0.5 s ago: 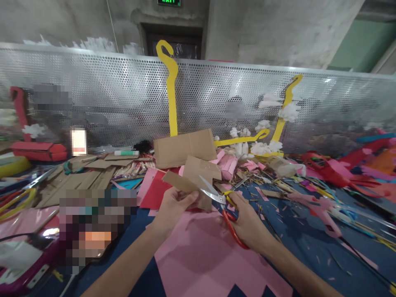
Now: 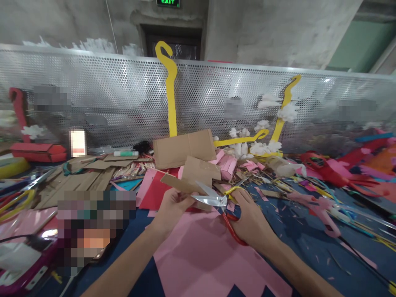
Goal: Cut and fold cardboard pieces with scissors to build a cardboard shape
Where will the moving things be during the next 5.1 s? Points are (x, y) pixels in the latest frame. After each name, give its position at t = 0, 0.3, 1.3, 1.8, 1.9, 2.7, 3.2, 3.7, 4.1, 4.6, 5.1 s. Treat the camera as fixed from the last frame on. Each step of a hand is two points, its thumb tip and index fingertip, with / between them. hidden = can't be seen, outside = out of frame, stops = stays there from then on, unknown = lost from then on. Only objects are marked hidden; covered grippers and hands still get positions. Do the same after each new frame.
small cardboard strip: (182, 186) (182, 183) (188, 195) (201, 195) (206, 192) (212, 196) (212, 202) (213, 205) (216, 211) (217, 213) (217, 217)
left hand: (201, 195)/(202, 192) (199, 193)/(198, 191) (210, 207)/(208, 204) (217, 215)/(216, 212) (216, 213)/(215, 214) (221, 218)/(217, 233) (219, 214)/(212, 235) (218, 213)/(213, 234) (221, 220)/(215, 243) (220, 220)/(215, 241) (220, 218)/(220, 237)
right hand: (225, 212)/(225, 198) (223, 207)/(229, 203) (224, 209)/(222, 203) (220, 209)/(222, 217) (222, 207)/(224, 214) (220, 216)/(220, 231) (221, 217)/(223, 233) (222, 218)/(220, 236) (220, 224)/(221, 243) (221, 222)/(217, 239) (220, 221)/(216, 237)

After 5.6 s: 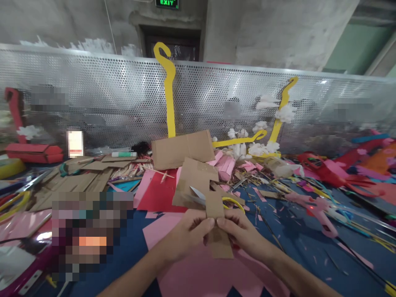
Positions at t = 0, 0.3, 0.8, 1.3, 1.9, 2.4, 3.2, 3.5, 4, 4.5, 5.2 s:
small cardboard strip: (217, 224) (219, 225) (219, 232) (219, 236) (219, 245) (219, 253) (219, 257) (221, 230) (221, 232) (222, 215) (214, 208)
left hand: (215, 219)/(210, 237) (216, 218)/(209, 238) (214, 218)/(208, 237) (214, 217)/(207, 236) (215, 216)/(210, 235) (215, 217)/(211, 236) (218, 219)/(209, 236) (224, 223)/(222, 243) (224, 223)/(219, 241) (218, 217)/(208, 239) (209, 217)/(205, 225)
right hand: (219, 222)/(214, 238) (219, 222)/(214, 241) (217, 223)/(210, 241) (217, 222)/(209, 240) (217, 220)/(214, 235) (217, 222)/(209, 239) (217, 218)/(223, 233) (227, 201)/(230, 215) (222, 213)/(223, 229) (225, 204)/(222, 213) (225, 202)/(224, 205)

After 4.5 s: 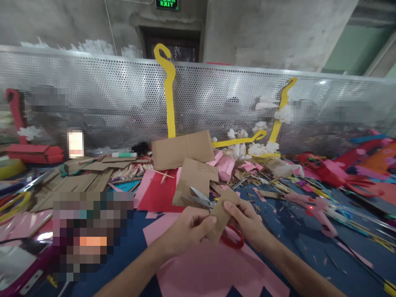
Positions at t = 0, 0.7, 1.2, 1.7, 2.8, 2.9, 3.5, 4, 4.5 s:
small cardboard strip: (222, 214) (214, 207) (211, 205) (214, 214) (211, 211) (211, 211) (213, 209) (213, 208) (212, 212)
left hand: (217, 217)/(208, 239) (209, 217)/(205, 225) (206, 211)/(215, 206) (212, 216)/(214, 216) (208, 211)/(209, 216) (208, 212)/(210, 216) (206, 212)/(210, 215) (206, 209)/(208, 211) (208, 214)/(211, 216)
right hand: (225, 204)/(221, 212) (225, 202)/(223, 205) (224, 209)/(223, 207) (221, 215)/(221, 218) (220, 211)/(217, 213) (220, 211)/(216, 213) (222, 211)/(218, 211) (225, 208)/(222, 210) (220, 213)/(218, 215)

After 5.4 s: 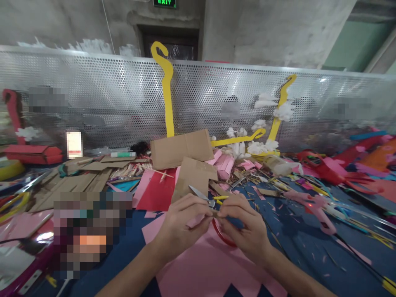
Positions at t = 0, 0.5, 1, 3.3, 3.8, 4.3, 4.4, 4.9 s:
scissors with red and yellow handles: (215, 208) (215, 208) (215, 208) (217, 211) (236, 187) (223, 197) (220, 200) (215, 208)
small cardboard strip: (213, 214) (214, 214) (211, 203) (191, 229) stops
notched cardboard sheet with tape: (194, 180) (194, 180) (194, 180) (194, 180) (194, 178) (174, 164) (174, 161) (181, 158)
left hand: (209, 217)/(214, 218) (210, 216)/(214, 220) (196, 194)/(196, 196) (177, 180)/(178, 179) (177, 186)/(175, 185) (173, 177)/(170, 172) (174, 177)/(171, 172) (182, 180)/(177, 173)
right hand: (222, 216)/(220, 218) (221, 216)/(219, 220) (217, 205)/(217, 209) (228, 221)/(218, 206) (231, 193)/(229, 189) unknown

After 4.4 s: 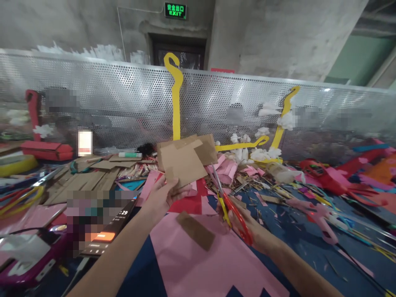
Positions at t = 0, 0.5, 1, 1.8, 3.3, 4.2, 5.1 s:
scissors with red and yellow handles: (225, 202) (221, 209) (214, 213) (216, 210) (254, 205) stops
small cardboard strip: (196, 231) (196, 231) (196, 231) (196, 231) (196, 231) (217, 188) (215, 191)
notched cardboard sheet with tape: (184, 163) (191, 161) (193, 161) (193, 161) (183, 163) (194, 175) (202, 177)
left hand: (181, 179)/(178, 174) (189, 181)/(184, 175) (194, 184)/(186, 174) (192, 183)/(185, 178) (177, 182)/(174, 174) (185, 191)/(184, 186) (206, 208)/(206, 207)
right hand: (231, 213)/(220, 201) (221, 224)/(216, 218) (219, 226)/(211, 218) (227, 223)/(215, 219) (217, 223)/(216, 220) (220, 194)/(223, 206) (217, 194)/(220, 204)

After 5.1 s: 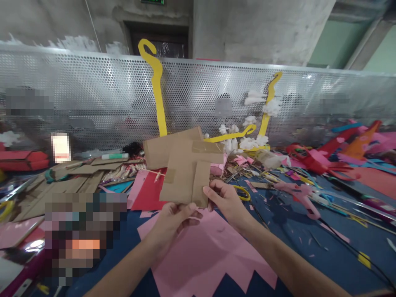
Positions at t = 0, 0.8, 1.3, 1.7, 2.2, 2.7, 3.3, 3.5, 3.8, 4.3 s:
small cardboard strip: (201, 184) (198, 188) (197, 191) (207, 202) (208, 207) (208, 207) (208, 199) (208, 199) (210, 204) (213, 207)
notched cardboard sheet with tape: (186, 172) (186, 173) (185, 173) (197, 176) (200, 177) (202, 180) (213, 172) (212, 172) (210, 175) (205, 176)
left hand: (194, 202)/(196, 201) (194, 202)/(198, 203) (193, 199)/(197, 197) (201, 207)/(205, 205) (203, 209)/(206, 207) (202, 206)/(204, 209) (206, 217)/(199, 196) (206, 219)/(202, 200) (201, 218)/(206, 205) (210, 230)/(212, 213)
right hand: (204, 187)/(209, 196) (205, 187)/(206, 203) (204, 188)/(207, 200) (209, 183)/(205, 180) (210, 182)/(209, 178) (211, 181)/(210, 179) (219, 179)/(220, 174) (219, 178)/(220, 174) (219, 178)/(218, 174) (220, 176)/(215, 173)

